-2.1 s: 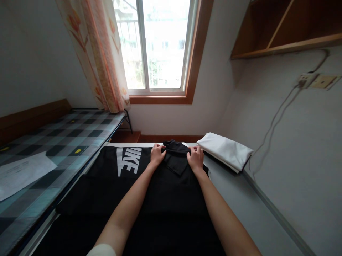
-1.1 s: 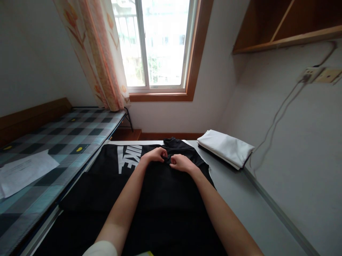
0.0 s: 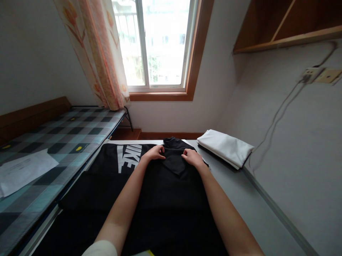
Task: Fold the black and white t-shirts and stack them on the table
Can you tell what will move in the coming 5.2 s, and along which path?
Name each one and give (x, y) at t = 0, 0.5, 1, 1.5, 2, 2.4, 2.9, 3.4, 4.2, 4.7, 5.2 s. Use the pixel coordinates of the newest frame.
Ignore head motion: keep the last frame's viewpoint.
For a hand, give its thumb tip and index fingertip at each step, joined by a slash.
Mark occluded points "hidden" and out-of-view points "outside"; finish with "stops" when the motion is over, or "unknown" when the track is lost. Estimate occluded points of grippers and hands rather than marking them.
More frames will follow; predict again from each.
black Nike t-shirt: (146, 175) (147, 175) (147, 176) (147, 175) (147, 175) (147, 175) (147, 175) (148, 175) (148, 174) (143, 177) (147, 184)
left hand: (165, 159)/(163, 153) (163, 151)/(164, 147) (163, 150)/(164, 145) (161, 149)/(163, 144) (166, 148)/(167, 145) (171, 153)/(173, 151) (171, 152)/(172, 151) (157, 147)/(159, 146) (106, 148)/(109, 147) (92, 152)/(94, 150) unknown
right hand: (183, 155)/(184, 156) (191, 152)/(193, 148) (192, 152)/(191, 150) (192, 155)/(190, 150) (188, 150)/(186, 147) (184, 152)/(182, 151) (187, 152)/(185, 151) (187, 152)/(185, 151) (192, 151)/(190, 149) (199, 153)/(196, 152) (207, 176)/(203, 175)

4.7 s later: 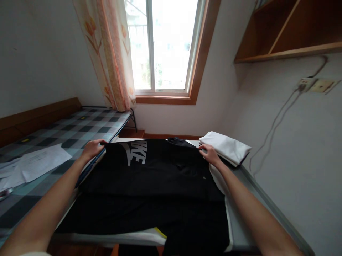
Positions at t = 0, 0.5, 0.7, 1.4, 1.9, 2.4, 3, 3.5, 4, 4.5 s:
black Nike t-shirt: (150, 171) (153, 177) (153, 178) (152, 176) (153, 174) (156, 175) (155, 175) (154, 177) (156, 174) (154, 167)
right hand: (200, 151)/(198, 150) (207, 172)/(204, 171) (206, 173)/(202, 170) (186, 160)/(186, 161) (183, 157)/(182, 158) (207, 178)/(208, 175) (209, 180)/(208, 175) (205, 176)/(201, 176) (175, 170)/(176, 160) unknown

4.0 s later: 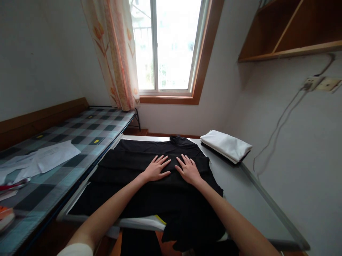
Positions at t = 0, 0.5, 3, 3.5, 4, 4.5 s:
black Nike t-shirt: (158, 169) (157, 163) (159, 162) (170, 162) stops
left hand: (169, 173)/(171, 160) (159, 163)/(159, 153) (118, 148)/(117, 145) (153, 158)/(151, 152) (151, 158)/(151, 156) (154, 151)/(152, 145)

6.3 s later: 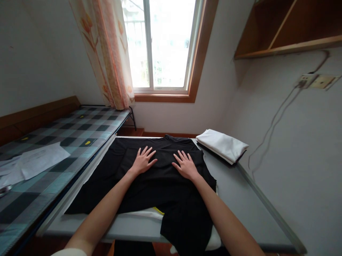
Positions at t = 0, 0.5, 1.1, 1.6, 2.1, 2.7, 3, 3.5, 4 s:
left hand: (156, 160)/(156, 152) (158, 164)/(157, 153) (145, 161)/(143, 157) (151, 159)/(150, 159) (131, 151)/(130, 146) (144, 160)/(140, 150) (145, 159)/(142, 150) (137, 149)/(135, 148) (136, 153)/(133, 153)
right hand: (172, 163)/(174, 153) (197, 153)/(196, 148) (199, 153)/(199, 149) (199, 155)/(199, 152) (199, 156)/(198, 152) (199, 156)/(199, 152) (185, 154)/(183, 149) (147, 172)/(146, 164) (148, 171)/(146, 164)

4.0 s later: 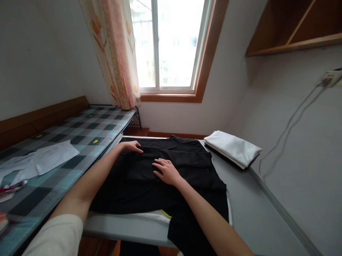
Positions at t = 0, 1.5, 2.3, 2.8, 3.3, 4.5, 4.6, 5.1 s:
left hand: (143, 153)/(140, 153) (142, 145)/(140, 147) (153, 157)/(152, 149) (154, 156)/(152, 148) (163, 161)/(163, 151) unknown
right hand: (154, 172)/(152, 164) (155, 172)/(152, 164) (154, 173)/(152, 165) (195, 150)/(196, 148) (205, 153)/(205, 152) (204, 160)/(211, 162) (204, 161)/(211, 162) (204, 163)/(206, 161)

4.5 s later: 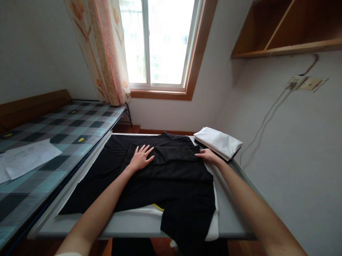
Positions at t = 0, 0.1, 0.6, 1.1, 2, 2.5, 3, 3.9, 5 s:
black Nike t-shirt: (161, 162) (161, 162) (161, 162) (160, 163) (153, 161) (152, 160) (153, 160) (154, 160) (158, 159)
right hand: (193, 155)/(200, 156) (193, 156)/(200, 156) (194, 158)/(195, 156) (193, 152)/(195, 149) (159, 163)/(158, 153) (156, 163)/(156, 152) (155, 163)/(155, 153) (172, 153)/(176, 149) (161, 162)/(160, 152)

